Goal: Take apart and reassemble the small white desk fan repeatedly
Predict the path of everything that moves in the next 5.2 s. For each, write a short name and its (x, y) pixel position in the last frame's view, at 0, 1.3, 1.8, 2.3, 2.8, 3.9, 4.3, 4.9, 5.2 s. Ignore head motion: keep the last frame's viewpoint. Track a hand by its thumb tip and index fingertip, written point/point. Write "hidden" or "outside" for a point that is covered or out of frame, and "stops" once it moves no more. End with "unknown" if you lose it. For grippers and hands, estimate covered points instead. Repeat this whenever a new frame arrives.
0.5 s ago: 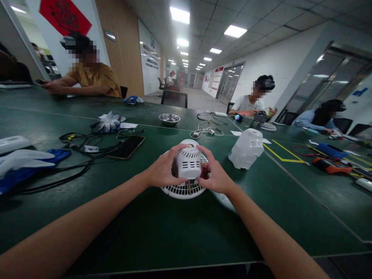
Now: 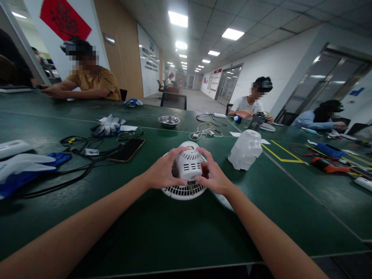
white round fan grille with motor: (184, 183) (181, 171) (181, 163) (188, 157) stops
small white vented motor cover: (189, 164) (194, 153) (201, 147) (202, 149) (209, 149) (221, 155) (221, 155) hidden hidden
tall white plastic fan housing: (245, 150) (245, 150) (245, 150) (245, 150) (245, 150) (246, 146) (244, 146) (234, 140) (231, 141)
left hand: (186, 183)/(187, 149) (167, 150)/(167, 152) (154, 141)/(164, 142) (174, 154)/(175, 154) (175, 158)/(173, 159) stops
right hand: (194, 178)/(197, 150) (197, 171)/(204, 146) (202, 162)/(209, 147) (206, 156)/(198, 159) (212, 154)/(219, 147) (237, 153)/(255, 147) (234, 154)/(250, 151) (225, 148)/(241, 144) (222, 150)/(236, 144)

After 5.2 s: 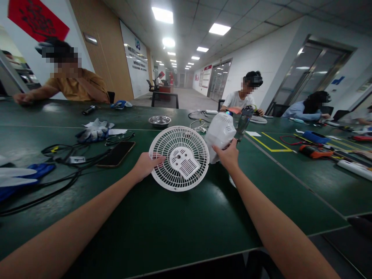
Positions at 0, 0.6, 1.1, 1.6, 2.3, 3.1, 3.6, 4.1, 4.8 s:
small white vented motor cover: hidden hidden hidden hidden hidden (212, 135) (205, 140) (197, 146) hidden
tall white plastic fan housing: (220, 136) (221, 135) (230, 134) (232, 136) (231, 136) (226, 140) stops
left hand: (166, 158)/(164, 158) (165, 158)/(164, 159) (165, 158)/(164, 159) (165, 158)/(164, 158) (166, 157)/(165, 158) (166, 157)/(165, 160) (167, 157)/(165, 159) (167, 156)/(165, 158) (149, 141)/(161, 150)
right hand: (214, 146)/(227, 139) (213, 146)/(227, 139) (223, 143)/(239, 138) (229, 141)/(246, 135) (234, 139)/(247, 133) (212, 147)/(223, 135) unknown

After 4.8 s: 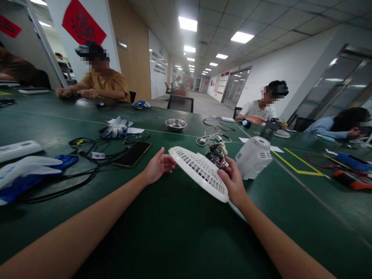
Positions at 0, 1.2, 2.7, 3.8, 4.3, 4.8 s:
white round fan grille with motor: (199, 173) (185, 184) (186, 194) (185, 196) (185, 196) (191, 197)
left hand: (166, 147)/(177, 157) (174, 159)/(176, 162) (190, 182)/(190, 164) (189, 184)/(192, 163) (188, 187)/(191, 163) (191, 196)/(190, 150)

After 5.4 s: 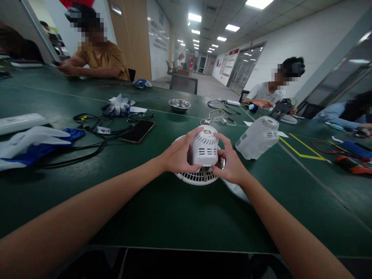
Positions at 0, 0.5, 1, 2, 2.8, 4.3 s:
white round fan grille with motor: (196, 170) (197, 171) (198, 160) (208, 142) (200, 146) (198, 146)
small white vented motor cover: (204, 147) (205, 148) (211, 141) (222, 138) hidden (235, 144)
tall white plastic fan housing: (258, 138) (258, 138) (258, 138) (258, 138) (258, 138) (273, 127)
left hand: (200, 167)/(202, 127) (202, 169)/(203, 130) (187, 138)/(188, 128) (185, 136)/(188, 135) (187, 140)/(184, 140) (184, 140)/(183, 140)
right hand: (211, 169)/(213, 135) (208, 168)/(213, 136) (213, 153)/(223, 129) (226, 142)/(213, 145) unknown

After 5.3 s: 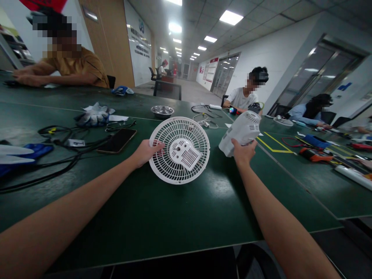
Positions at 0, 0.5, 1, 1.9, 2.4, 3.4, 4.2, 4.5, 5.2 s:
white round fan grille with motor: (180, 150) (179, 150) (179, 151) (181, 150) (181, 150) (179, 158) (176, 163) stops
small white vented motor cover: hidden hidden hidden (206, 143) (200, 143) hidden (204, 142) (204, 141) (202, 134)
left hand: (165, 145)/(164, 146) (166, 145)/(164, 146) (165, 145)/(164, 146) (165, 145)/(165, 148) (166, 144)/(164, 149) (153, 130)/(163, 146) (163, 142)/(164, 147) stops
right hand: (233, 139)/(250, 137) (239, 137)/(256, 134) (240, 136)/(262, 131) (204, 152)/(212, 144) (202, 146)/(195, 151) (197, 154)/(205, 142) (206, 148)/(214, 134) (204, 151)/(210, 137) (212, 138)/(215, 134)

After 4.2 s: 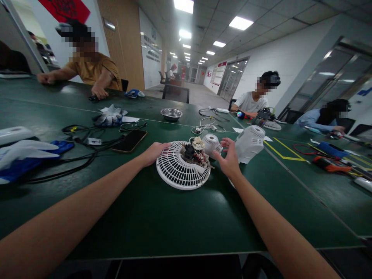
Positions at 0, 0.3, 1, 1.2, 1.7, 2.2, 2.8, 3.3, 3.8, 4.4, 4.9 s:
white round fan grille with motor: (184, 165) (183, 165) (184, 165) (184, 166) (184, 168) (183, 174) stops
small white vented motor cover: (212, 146) (211, 145) (210, 138) (199, 142) (196, 147) (196, 151) stops
left hand: (171, 144)/(172, 149) (172, 144)/(173, 149) (172, 145)/(171, 153) (172, 144)/(171, 153) (173, 145)/(175, 140) (187, 163)/(186, 149) (186, 167)/(187, 149) stops
right hand: (214, 151)/(222, 139) (211, 155)/(217, 140) (220, 142)/(223, 138) (206, 153)/(216, 138) (204, 160)/(210, 140) (200, 166)/(206, 142) (199, 166)/(204, 144) (199, 164)/(202, 143) (198, 164)/(203, 142) (197, 166)/(203, 141) (197, 167)/(203, 142)

